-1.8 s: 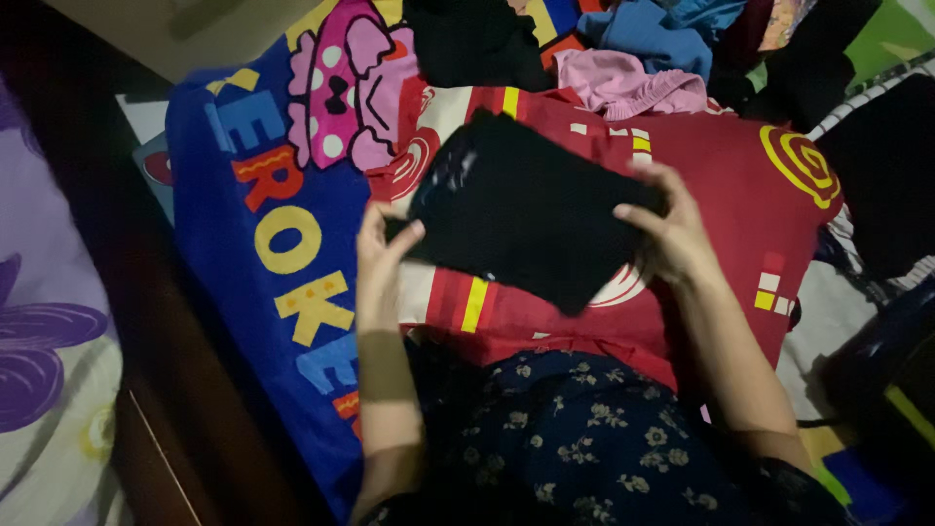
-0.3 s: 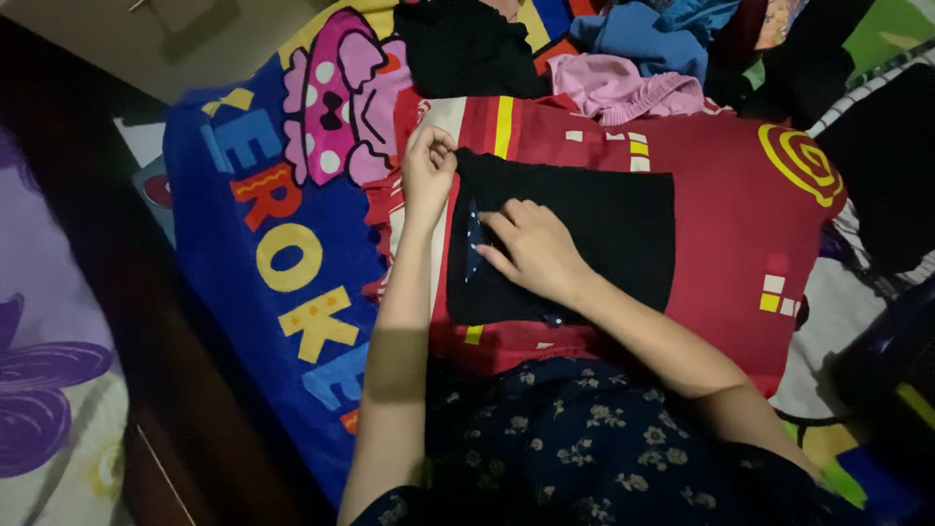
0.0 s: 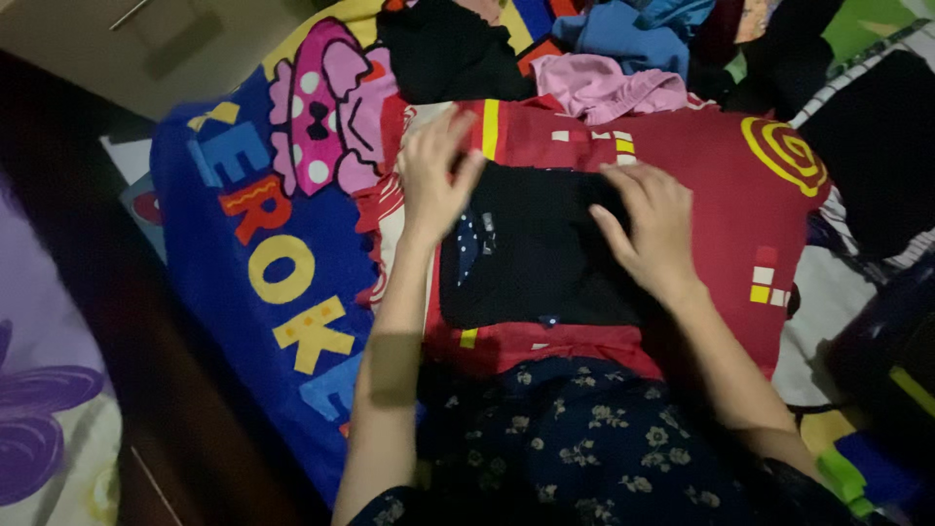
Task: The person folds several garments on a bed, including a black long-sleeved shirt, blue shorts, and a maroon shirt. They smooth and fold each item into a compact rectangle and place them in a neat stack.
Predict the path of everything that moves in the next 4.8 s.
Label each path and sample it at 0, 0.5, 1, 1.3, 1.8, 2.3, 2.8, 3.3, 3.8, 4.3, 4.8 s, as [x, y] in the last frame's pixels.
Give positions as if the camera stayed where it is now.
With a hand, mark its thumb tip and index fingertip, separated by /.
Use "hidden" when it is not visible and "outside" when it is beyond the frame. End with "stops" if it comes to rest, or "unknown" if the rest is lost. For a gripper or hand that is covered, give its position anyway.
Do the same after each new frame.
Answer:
black folded shirt: [548, 245] [556, 244] [580, 227] [702, 205] [705, 198] [702, 205] [696, 199] [668, 204] [663, 209] [762, 238] outside
left hand: [479, 161]/[467, 125] [506, 224]/[467, 167] [519, 205]/[492, 164] [643, 133]/[658, 71] [654, 232]/[664, 178] [563, 145]/[559, 144] [596, 157]/[578, 171] [607, 195]/[558, 215] [649, 209]/[606, 164] [776, 235]/[753, 172] outside
right hand: [588, 219]/[600, 175] [627, 207]/[655, 158] [676, 212]/[684, 166] [792, 256]/[826, 220] [638, 296]/[673, 243] [680, 280]/[703, 241] [659, 282]/[670, 272] [718, 242]/[749, 215] [706, 181]/[734, 158] [834, 255]/[808, 233] outside

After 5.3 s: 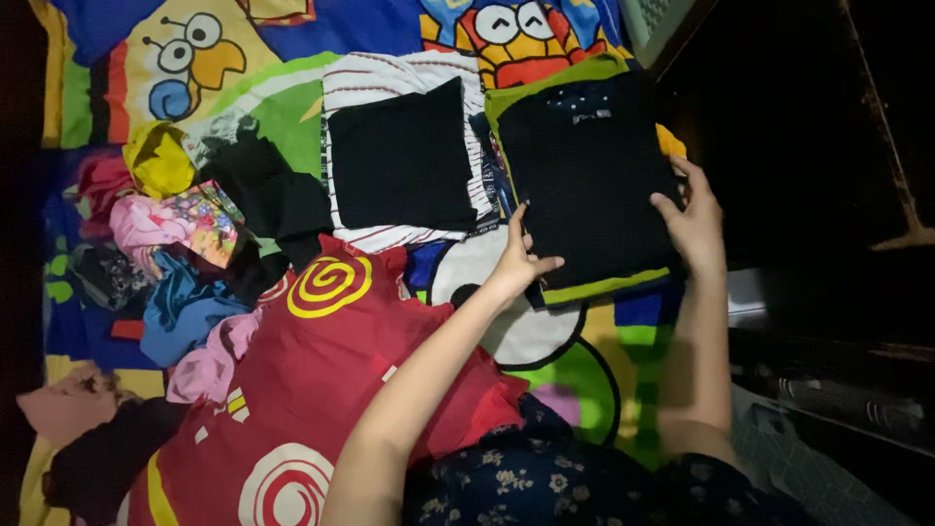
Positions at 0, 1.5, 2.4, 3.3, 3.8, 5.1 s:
black folded shirt: [592, 183] [583, 199] [602, 224] stops
blue shorts: [187, 324] [187, 324] [187, 324] [207, 277] [162, 319] [181, 302]
plain light pink garment: [212, 362] [212, 362] [212, 362] [213, 344] [166, 386] [97, 434]
turquoise garment: [178, 281] [178, 281] [178, 281] [252, 225] [225, 296] [223, 236]
pink printed garment: [146, 226] [146, 226] [146, 226] [146, 226] [141, 263] [163, 240]
black and white patterned garment: [110, 275] [110, 275] [110, 275] [110, 275] [75, 338] [98, 318]
multicolored floral garment: [207, 222] [207, 222] [207, 222] [207, 222] [134, 308] hidden
left hand: [562, 262]/[525, 200] [573, 279]/[540, 218] [226, 383]/[200, 383] [237, 368]/[189, 370] [186, 401]/[153, 408] [232, 365]/[187, 361]
right hand: [649, 195]/[671, 152] [553, 158]/[567, 110] [233, 329]/[196, 288] [250, 252]/[255, 224] [225, 314]/[220, 289] [202, 257]/[207, 236]

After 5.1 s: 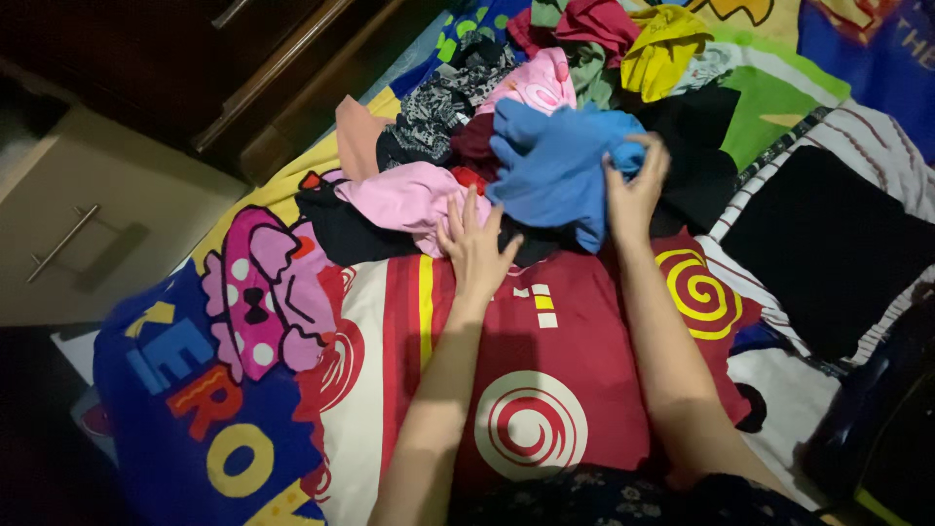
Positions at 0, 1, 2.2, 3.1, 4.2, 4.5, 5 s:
blue shorts: [558, 168] [558, 295] [569, 389] [685, 416] [593, 344] [593, 336] [565, 353]
plain light pink garment: [409, 200] [433, 221] stops
turquoise garment: [625, 146] [596, 173] stops
left hand: [517, 241]/[497, 208] [511, 255]/[509, 242] [454, 363]/[469, 335] [558, 325]/[582, 314] [508, 353]/[488, 352] [516, 345]/[496, 313] [471, 342]/[455, 331]
right hand: [611, 151]/[632, 139] [605, 347]/[596, 339] [673, 334]/[679, 310] [739, 404]/[788, 373] [711, 346]/[738, 328] [732, 338]/[751, 340] [581, 381]/[583, 354]

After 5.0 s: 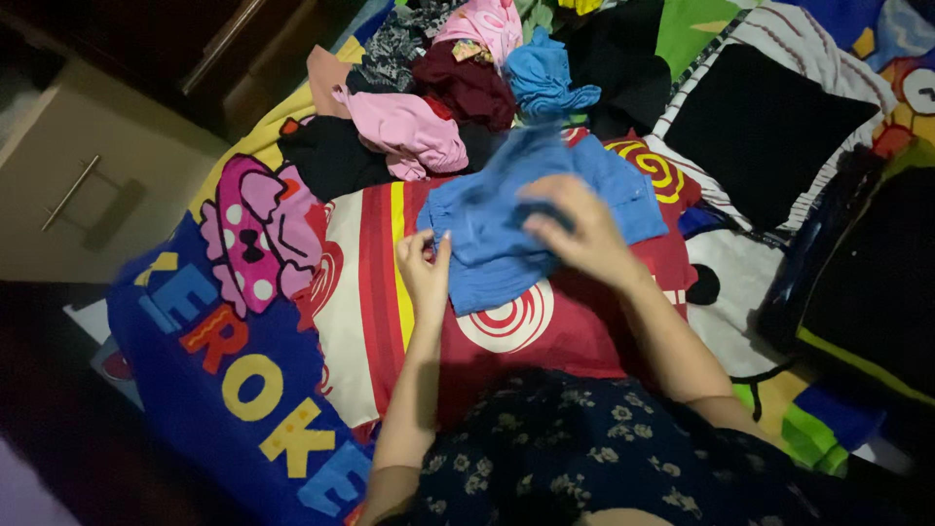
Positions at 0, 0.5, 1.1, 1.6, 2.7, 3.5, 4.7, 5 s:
blue shorts: [529, 219] [539, 217] [542, 247] [533, 244] [558, 239] [546, 231] [552, 231] [557, 225]
left hand: [450, 238]/[435, 232] [468, 240]/[441, 214] [461, 228]/[451, 233] [417, 254]/[412, 212] [410, 244]/[436, 210] [441, 250]/[422, 225] [456, 252]/[445, 241] [524, 273]/[504, 216]
right hand: [539, 220]/[539, 197] [636, 214]/[655, 207] [631, 181]/[658, 179] [665, 156]/[671, 165] [695, 230]/[693, 209] [656, 204]/[676, 212] [664, 212]/[671, 191] [565, 235]/[576, 193]

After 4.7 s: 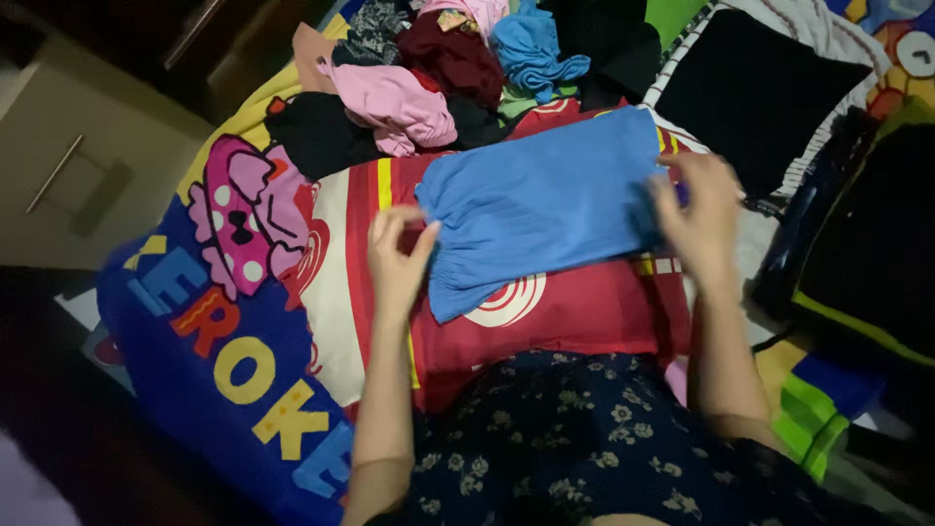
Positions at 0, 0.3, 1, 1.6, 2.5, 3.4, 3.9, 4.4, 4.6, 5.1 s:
blue shorts: [541, 207] [546, 201] [551, 203] [553, 193] [561, 56] [569, 209] [571, 233] [560, 199] [571, 210] [575, 192]
left hand: [442, 231]/[431, 219] [513, 252]/[492, 193] [446, 187]/[424, 159] [476, 226]/[449, 164] [455, 166]/[451, 143] [478, 250]/[497, 226] [492, 280]/[491, 267] [469, 198]/[493, 192] [503, 225]/[502, 218] [509, 200]/[483, 175]
right hand: [656, 186]/[663, 163] [555, 212]/[566, 167] [467, 323]/[438, 278] [530, 144]/[522, 117] [691, 132]/[704, 98] [650, 255]/[637, 217] [684, 288]/[653, 260] [648, 176]/[635, 180] [647, 200]/[636, 201] [648, 177]/[661, 160]

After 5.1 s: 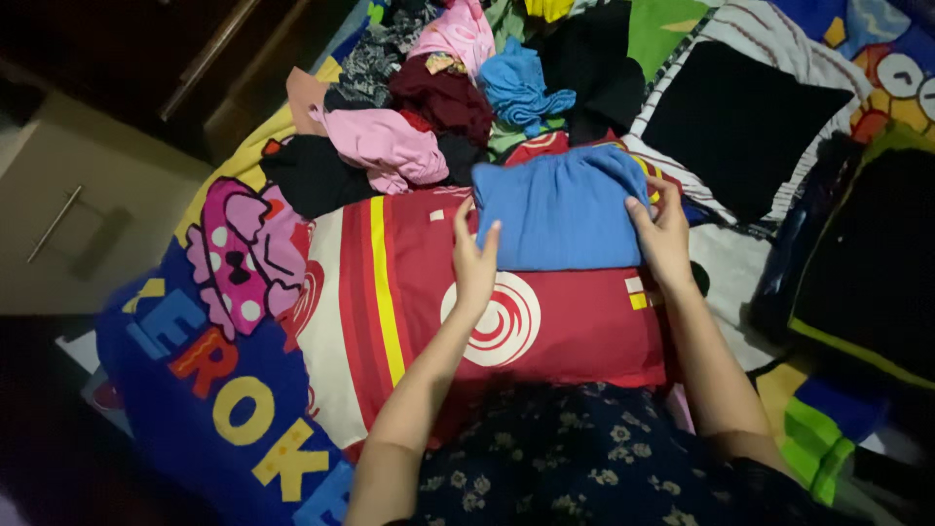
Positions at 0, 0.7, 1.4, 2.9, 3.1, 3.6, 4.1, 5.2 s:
blue shorts: [560, 212] [548, 217] [545, 215] [680, 174] [711, 158] [782, 96] [762, 99] [735, 91]
left hand: [495, 223]/[469, 199] [505, 191]/[476, 189] [495, 198]/[462, 194] [630, 186]/[622, 156] [662, 185]/[642, 134] [686, 188]/[711, 143] [678, 200]/[697, 149] [483, 150]/[469, 137]
right hand: [630, 195]/[642, 178] [574, 200]/[602, 157] [581, 194]/[607, 151] [695, 198]/[712, 156] [724, 185]/[754, 146] [757, 132]/[809, 110] [708, 112]/[735, 86] [506, 143]/[501, 113]

